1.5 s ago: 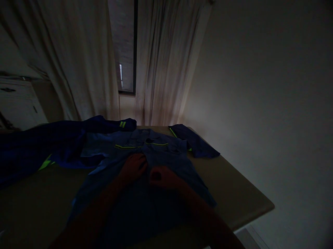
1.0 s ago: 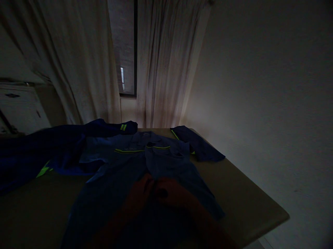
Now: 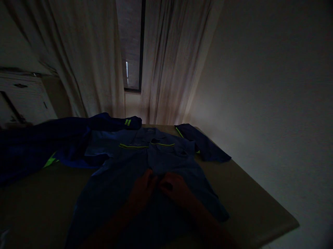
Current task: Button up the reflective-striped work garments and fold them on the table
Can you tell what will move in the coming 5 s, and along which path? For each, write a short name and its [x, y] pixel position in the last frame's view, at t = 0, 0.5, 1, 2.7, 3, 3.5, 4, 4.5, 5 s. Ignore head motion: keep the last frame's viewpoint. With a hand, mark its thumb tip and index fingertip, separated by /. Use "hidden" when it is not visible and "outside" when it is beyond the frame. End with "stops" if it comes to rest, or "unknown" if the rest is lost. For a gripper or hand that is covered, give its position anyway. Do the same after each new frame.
blue short-sleeved work shirt with reflective stripe: [151, 175] [151, 176] [151, 176] [151, 184] [151, 182] [150, 179] [150, 179] [151, 179] [148, 179]
left hand: [156, 176]/[155, 177] [156, 176]/[155, 177] [156, 174]/[156, 175] [143, 216]/[154, 214] [151, 214]/[154, 216] [156, 212]/[157, 213] [155, 207]/[159, 210] [153, 208]/[161, 211] [157, 209]/[162, 216]
right hand: [159, 188]/[158, 187] [158, 190]/[159, 188] [158, 187]/[161, 184] [169, 208]/[164, 205] [162, 210]/[161, 212] [164, 210]/[164, 212] [161, 210]/[160, 211] [161, 208]/[160, 210] [160, 208]/[162, 211]

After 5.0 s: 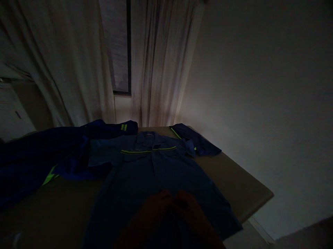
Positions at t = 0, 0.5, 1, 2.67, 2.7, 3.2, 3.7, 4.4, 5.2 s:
left hand: [167, 204]/[173, 209] [163, 203]/[171, 203] [167, 206]/[172, 204] [169, 206]/[170, 204] [169, 205]/[170, 203] [169, 200]/[169, 202] [153, 171]/[156, 175] [159, 184]/[160, 183] [158, 182]/[159, 183]
right hand: [171, 203]/[172, 206] [170, 200]/[172, 202] [173, 200]/[174, 201] [177, 202]/[174, 200] [176, 203]/[174, 201] [174, 209]/[171, 206] [159, 186]/[160, 181] [167, 181]/[164, 181] [165, 178]/[159, 176]

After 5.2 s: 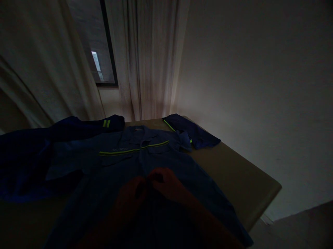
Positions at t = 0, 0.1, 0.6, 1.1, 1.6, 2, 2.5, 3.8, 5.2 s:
left hand: [145, 187]/[146, 188] [144, 188]/[146, 189] [143, 189]/[145, 188] [144, 188]/[147, 180] [143, 190]/[147, 191] [144, 189]/[148, 187] [147, 186]/[149, 186] [141, 182]/[144, 179] [142, 164]/[143, 163]
right hand: [152, 183]/[145, 180] [151, 185]/[147, 182] [150, 185]/[148, 184] [151, 187]/[149, 184] [150, 185]/[150, 184] [150, 189]/[150, 185] [151, 190]/[149, 187] [150, 177]/[148, 175] [143, 164]/[143, 164]

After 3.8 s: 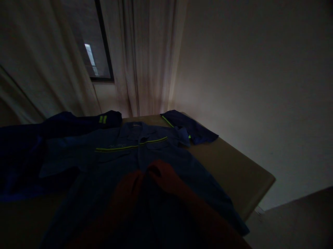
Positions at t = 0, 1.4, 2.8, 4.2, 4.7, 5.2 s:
left hand: [140, 177]/[143, 175] [141, 160]/[141, 158] [140, 157]/[140, 156] [139, 159]/[141, 160] [115, 131]/[115, 128] [103, 130]/[106, 127]
right hand: [150, 173]/[147, 171] [142, 160]/[142, 160] [143, 158]/[141, 158] [146, 152]/[145, 151] [158, 130]/[159, 123] unknown

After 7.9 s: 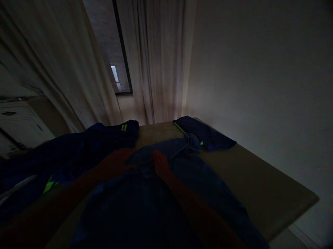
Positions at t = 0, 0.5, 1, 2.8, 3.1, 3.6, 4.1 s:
blue short-sleeved work shirt with reflective stripe: [155, 195] [154, 192] [166, 185] [158, 184] [161, 186] [159, 187] [162, 188]
right hand: [153, 152]/[147, 156] [150, 154]/[149, 151] [195, 142]/[199, 140] [189, 134]/[184, 132] [198, 133]/[195, 134] unknown

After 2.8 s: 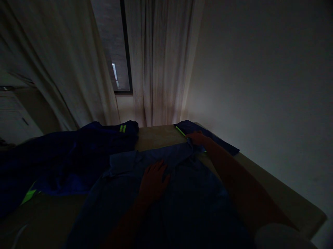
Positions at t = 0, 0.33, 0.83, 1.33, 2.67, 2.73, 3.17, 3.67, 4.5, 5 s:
blue short-sleeved work shirt with reflective stripe: [159, 194] [161, 197] [161, 198] [163, 199] [161, 222] [161, 218] [157, 223] [156, 224] [149, 193] [152, 193]
left hand: [168, 175]/[168, 166] [168, 175]/[168, 166] [168, 175]/[167, 166] [168, 175]/[168, 166] [155, 199]/[158, 192] [139, 218]/[142, 206] unknown
right hand: [192, 140]/[187, 137] [202, 139]/[199, 141] unknown

